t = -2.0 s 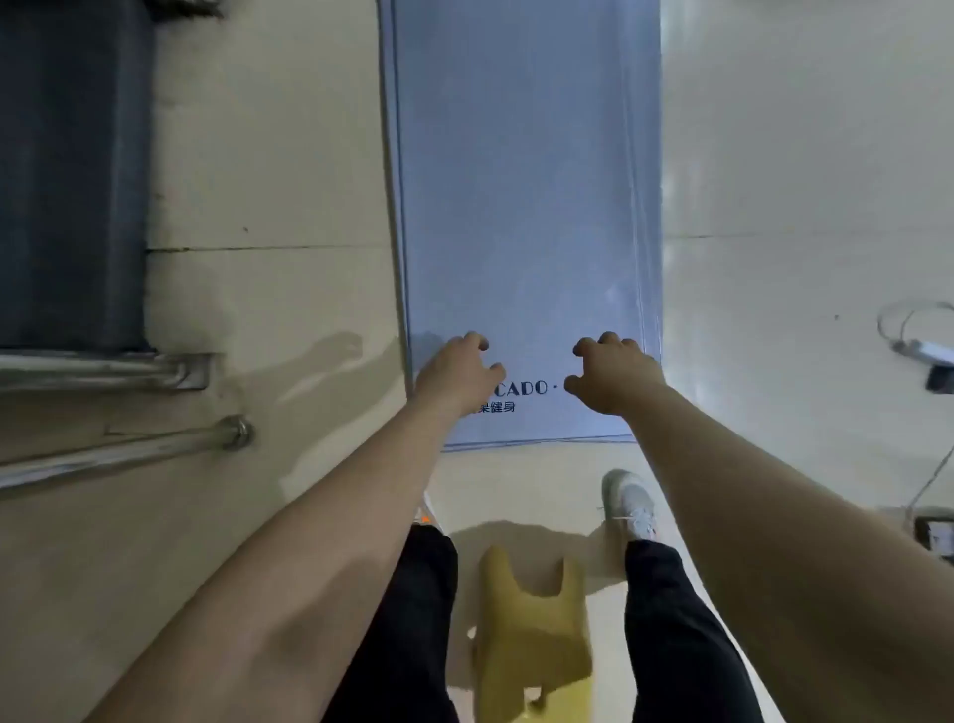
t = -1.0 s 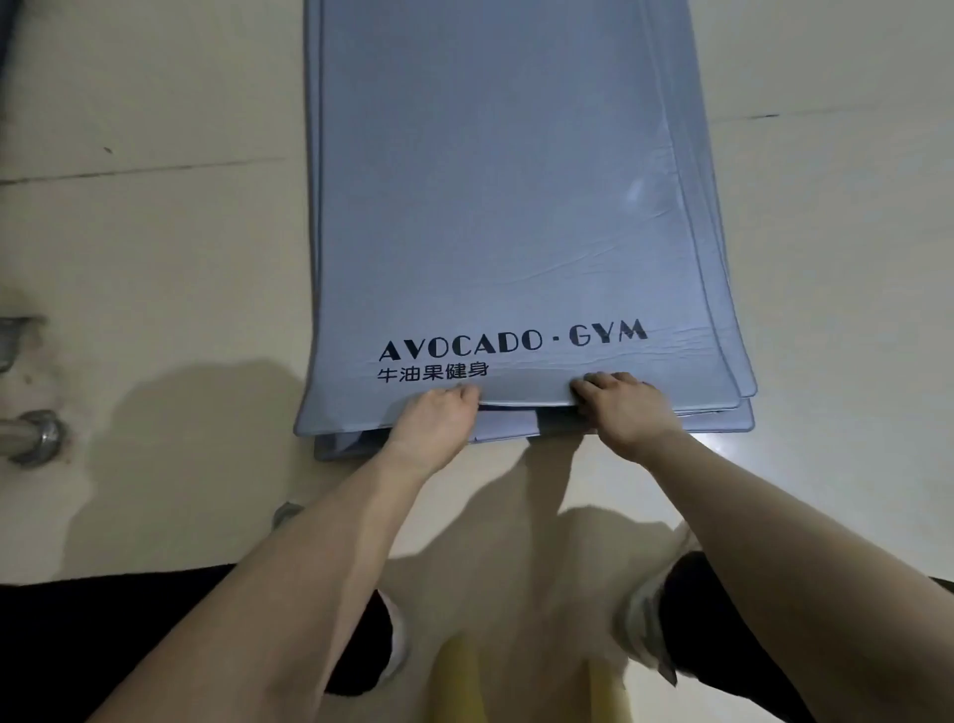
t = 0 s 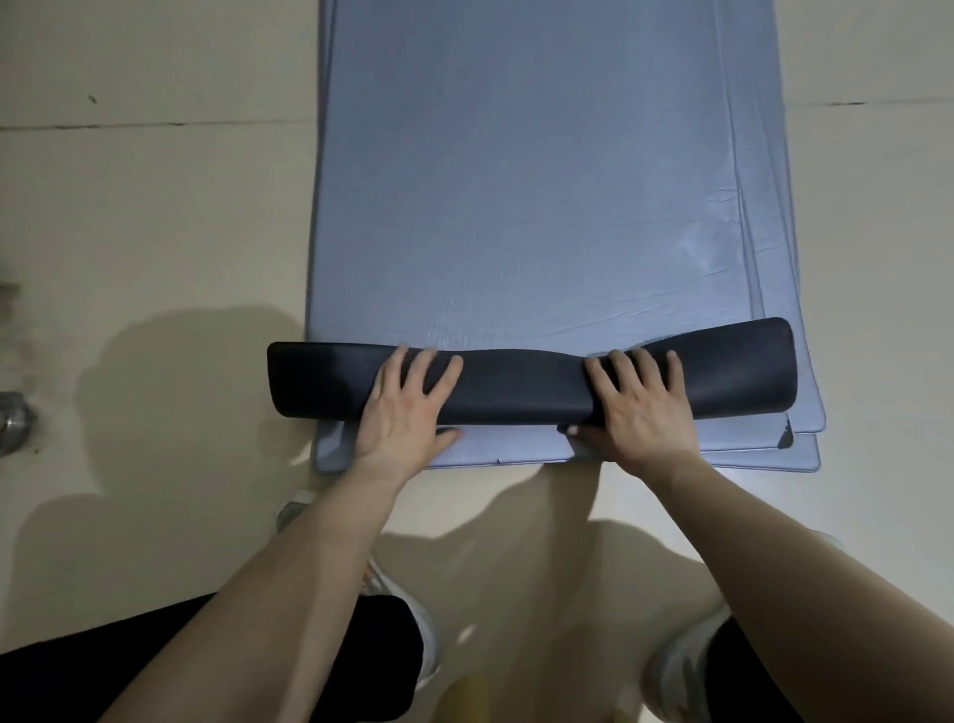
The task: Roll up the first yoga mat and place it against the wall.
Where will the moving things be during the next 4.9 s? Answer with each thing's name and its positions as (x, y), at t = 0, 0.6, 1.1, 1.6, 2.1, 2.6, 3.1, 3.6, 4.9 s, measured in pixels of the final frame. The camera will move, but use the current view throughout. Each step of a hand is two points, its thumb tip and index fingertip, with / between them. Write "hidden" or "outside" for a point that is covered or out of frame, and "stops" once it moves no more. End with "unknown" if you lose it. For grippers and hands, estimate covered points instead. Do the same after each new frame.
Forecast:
blue-grey yoga mat with black underside: (529, 239) (538, 248) (534, 235) (546, 258) (546, 232) (542, 233) (548, 268) (545, 222) (564, 231)
left hand: (459, 433)/(445, 361) (468, 379)/(430, 379) (486, 356)/(449, 311) (476, 434)/(471, 376) (505, 320)/(476, 277) (484, 380)/(489, 290) (476, 366)/(453, 323) (492, 375)/(471, 260) (506, 350)/(494, 237)
right hand: (570, 431)/(603, 367) (574, 384)/(626, 382) (558, 390)/(584, 306) (571, 438)/(590, 357) (562, 385)/(591, 301) (569, 380)/(576, 299) (572, 398)/(577, 308) (587, 348)/(595, 245) (613, 357)/(633, 245)

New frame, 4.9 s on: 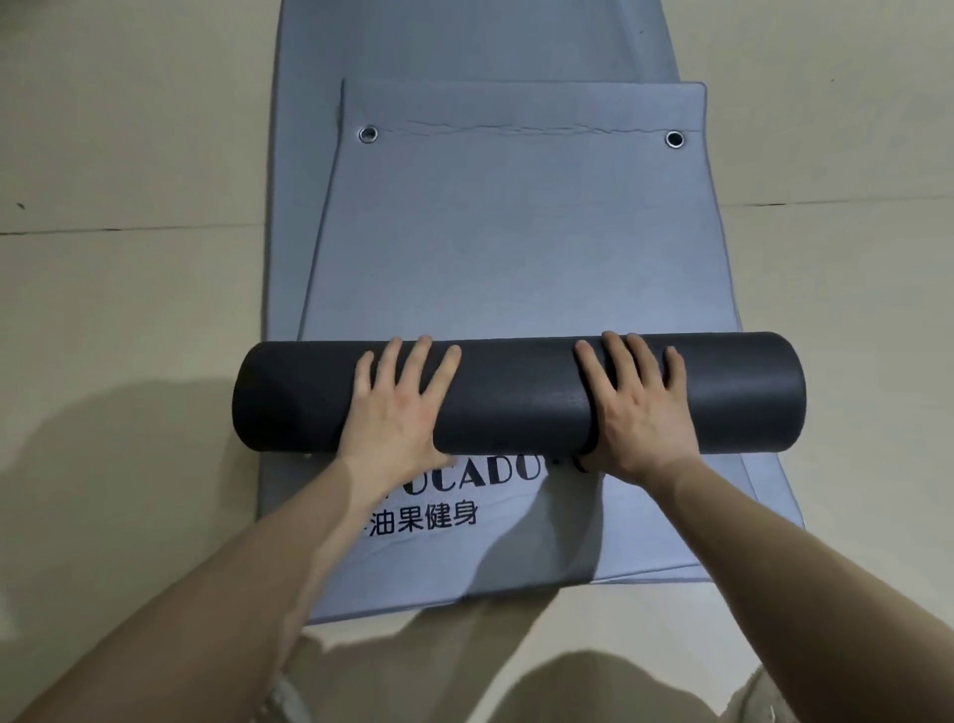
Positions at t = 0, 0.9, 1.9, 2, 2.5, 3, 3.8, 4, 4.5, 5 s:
blue-grey yoga mat with black underside: (519, 335) (534, 398) (537, 438) (539, 432) (543, 368) (492, 450) (303, 430) (198, 432) (12, 502) outside
left hand: (465, 467)/(446, 348) (493, 541)/(443, 411) (461, 554)/(469, 429) (472, 516)/(465, 395) (457, 444)/(451, 303) (366, 490)/(356, 365) (203, 433)/(152, 410) (72, 485)/(21, 443) outside (336, 568)/(330, 510)
right hand: (580, 465)/(588, 349) (581, 519)/(589, 390) (600, 629)/(610, 465) (591, 566)/(600, 428) (568, 446)/(591, 307) (489, 538)/(530, 427) (170, 555)/(229, 459) outside/(123, 456) outside (431, 531)/(449, 487)

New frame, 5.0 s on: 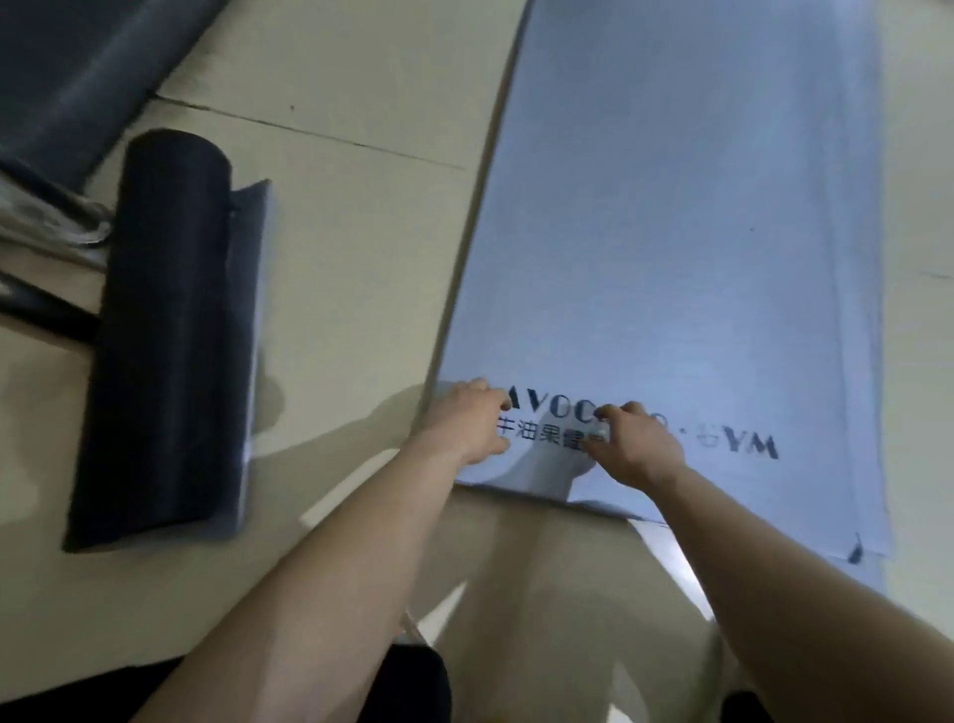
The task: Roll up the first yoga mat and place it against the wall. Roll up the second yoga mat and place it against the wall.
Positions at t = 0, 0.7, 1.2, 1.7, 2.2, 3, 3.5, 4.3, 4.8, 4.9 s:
blue-grey yoga mat with black underside: (663, 246) (696, 272) (663, 275) (672, 268) (660, 271) (669, 280) (662, 261) (669, 309) (664, 283) (667, 278)
left hand: (510, 440)/(506, 400) (602, 420)/(591, 414) (563, 460)/(559, 391) (586, 363)/(555, 363) (595, 379)/(572, 334) (577, 376)/(570, 340) (601, 361)/(584, 289) (585, 405)/(576, 350) (596, 383)/(590, 288) (582, 383)/(596, 298)
right hand: (585, 439)/(598, 415) (711, 436)/(722, 431) (692, 469)/(705, 419) (685, 390)/(723, 406) (653, 413)/(685, 345) (652, 438)/(687, 366) (666, 395)/(693, 315) (666, 454)/(693, 382) (680, 414)/(701, 328) (669, 400)/(697, 325)

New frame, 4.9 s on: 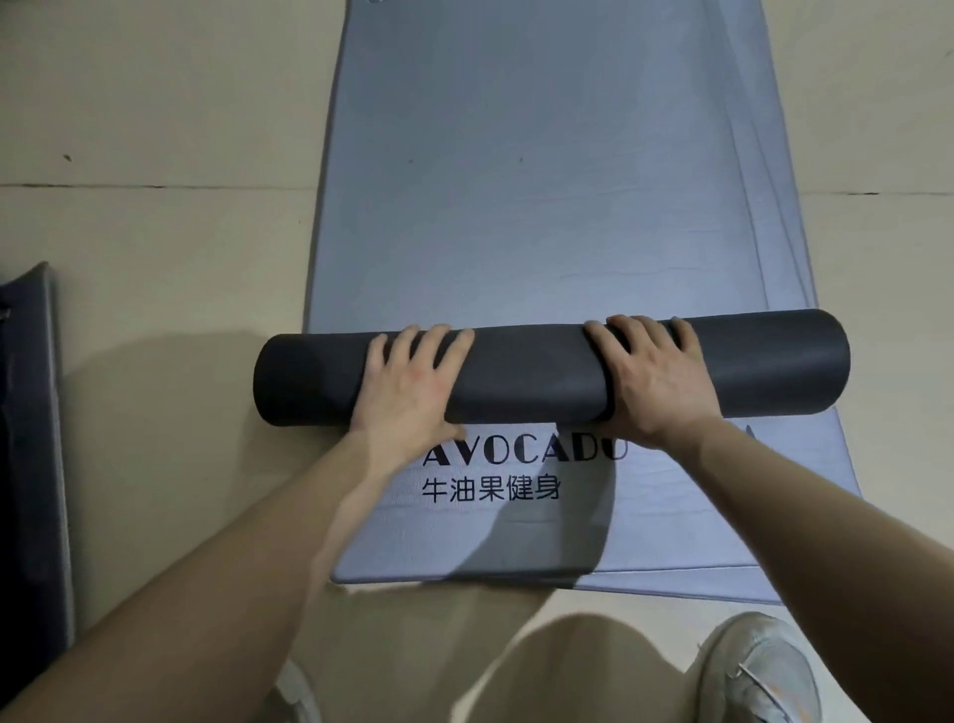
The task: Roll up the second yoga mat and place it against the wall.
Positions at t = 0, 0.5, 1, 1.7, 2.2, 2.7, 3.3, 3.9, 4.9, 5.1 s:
blue-grey yoga mat with black underside: (544, 283) (548, 370) (557, 325) (555, 392) (563, 355) (559, 316) (566, 406) (569, 330) (578, 354) (577, 342)
left hand: (471, 437)/(463, 329) (454, 549)/(474, 452) (457, 376)/(448, 358) (469, 538)/(467, 435) (495, 488)/(451, 357) (474, 421)/(468, 305) (469, 441)/(444, 359) (488, 415)/(473, 288) (500, 388)/(484, 271) (482, 352)/(412, 289)
right hand: (581, 433)/(595, 332) (606, 561)/(612, 439) (593, 482)/(631, 382) (624, 539)/(610, 416) (584, 463)/(609, 343) (612, 429)/(625, 323) (609, 525)/(614, 392) (625, 421)/(633, 297) (617, 443)/(620, 292) (613, 412)/(604, 279)

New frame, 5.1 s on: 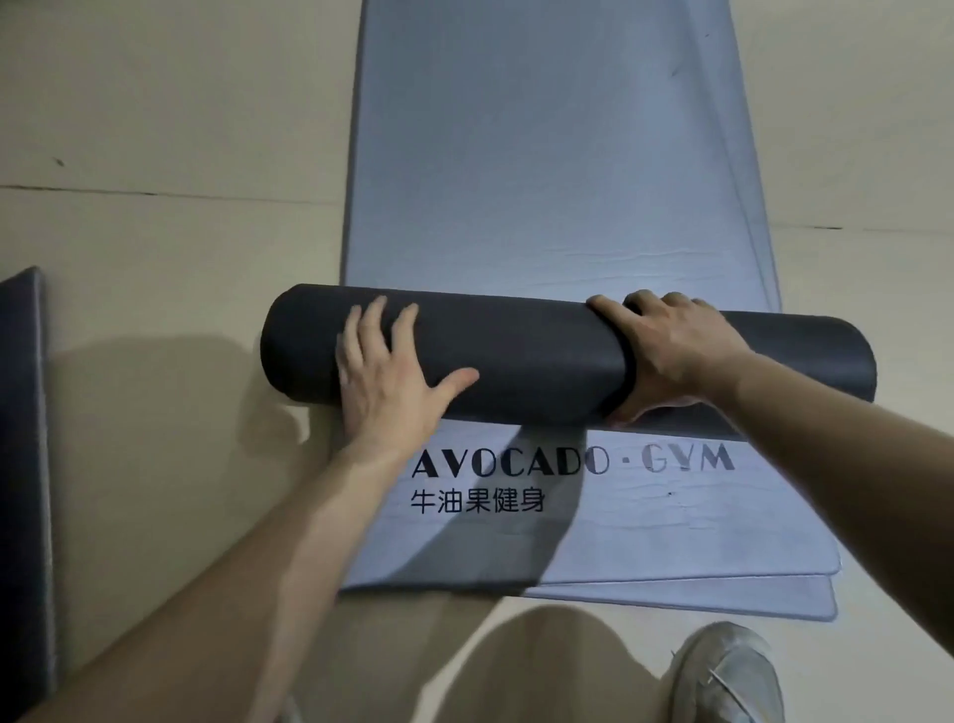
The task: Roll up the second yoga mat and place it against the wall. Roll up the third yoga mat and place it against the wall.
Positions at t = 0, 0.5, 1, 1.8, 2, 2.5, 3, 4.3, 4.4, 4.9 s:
blue-grey yoga mat with black underside: (563, 361) (379, 439) (163, 440) (57, 448) stops
blue-grey yoga mat with black underside: (555, 239) (555, 239) (555, 239) (555, 239) (555, 239) (568, 315) (558, 282) (555, 285) stops
left hand: (472, 369)/(407, 307) (328, 401)/(240, 402) (87, 442)/(15, 428) (242, 534)/(240, 488) (447, 584)/(448, 513) (500, 579)/(492, 546) (462, 461)/(490, 440) (489, 376)/(462, 376) (488, 373)/(461, 369) (482, 435)/(473, 380)
right hand: (596, 429)/(590, 302) (324, 475)/(371, 378) (58, 500)/(148, 392) (328, 514)/(359, 474) (554, 545)/(564, 502) (628, 590)/(624, 520) (655, 427)/(670, 439) (599, 380)/(628, 383) (583, 424)/(621, 395) (581, 430)/(603, 380)

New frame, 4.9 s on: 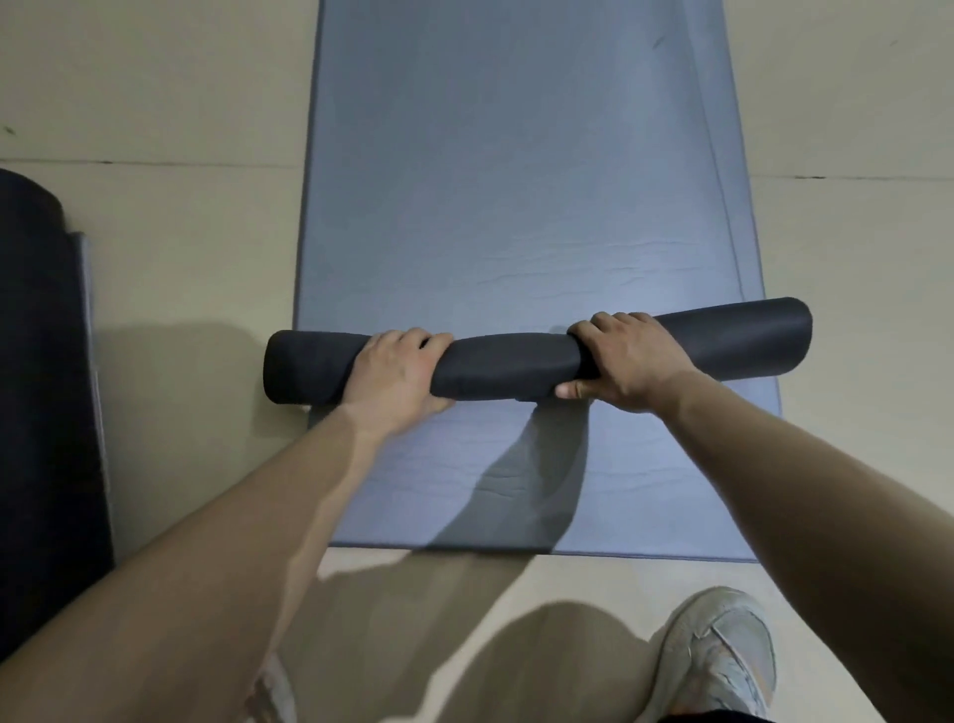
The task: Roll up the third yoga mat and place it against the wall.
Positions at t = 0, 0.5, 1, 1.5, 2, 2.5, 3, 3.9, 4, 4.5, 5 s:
blue-grey yoga mat with black underside: (525, 246) (518, 277) (520, 253) (515, 315) (520, 289) (515, 295) (508, 326) (513, 361) (516, 376) (515, 323) (523, 316)
left hand: (455, 396)/(445, 342) (439, 423)/(426, 377) (464, 405)/(443, 294) (433, 505)/(453, 422) (475, 431)/(434, 336) (432, 455)/(447, 360) (443, 463)/(406, 377) (431, 529)/(430, 421) (432, 546)/(434, 437) (468, 466)/(420, 343) (442, 439)/(437, 326)
right hand: (553, 387)/(577, 338) (540, 452)/(569, 372) (590, 405)/(571, 319) (588, 490)/(562, 396) (567, 448)/(573, 354) (564, 438)/(553, 351) (529, 494)/(549, 365) (568, 516)/(564, 412) (577, 541)/(580, 419) (551, 446)/(557, 318) (570, 428)/(566, 332)

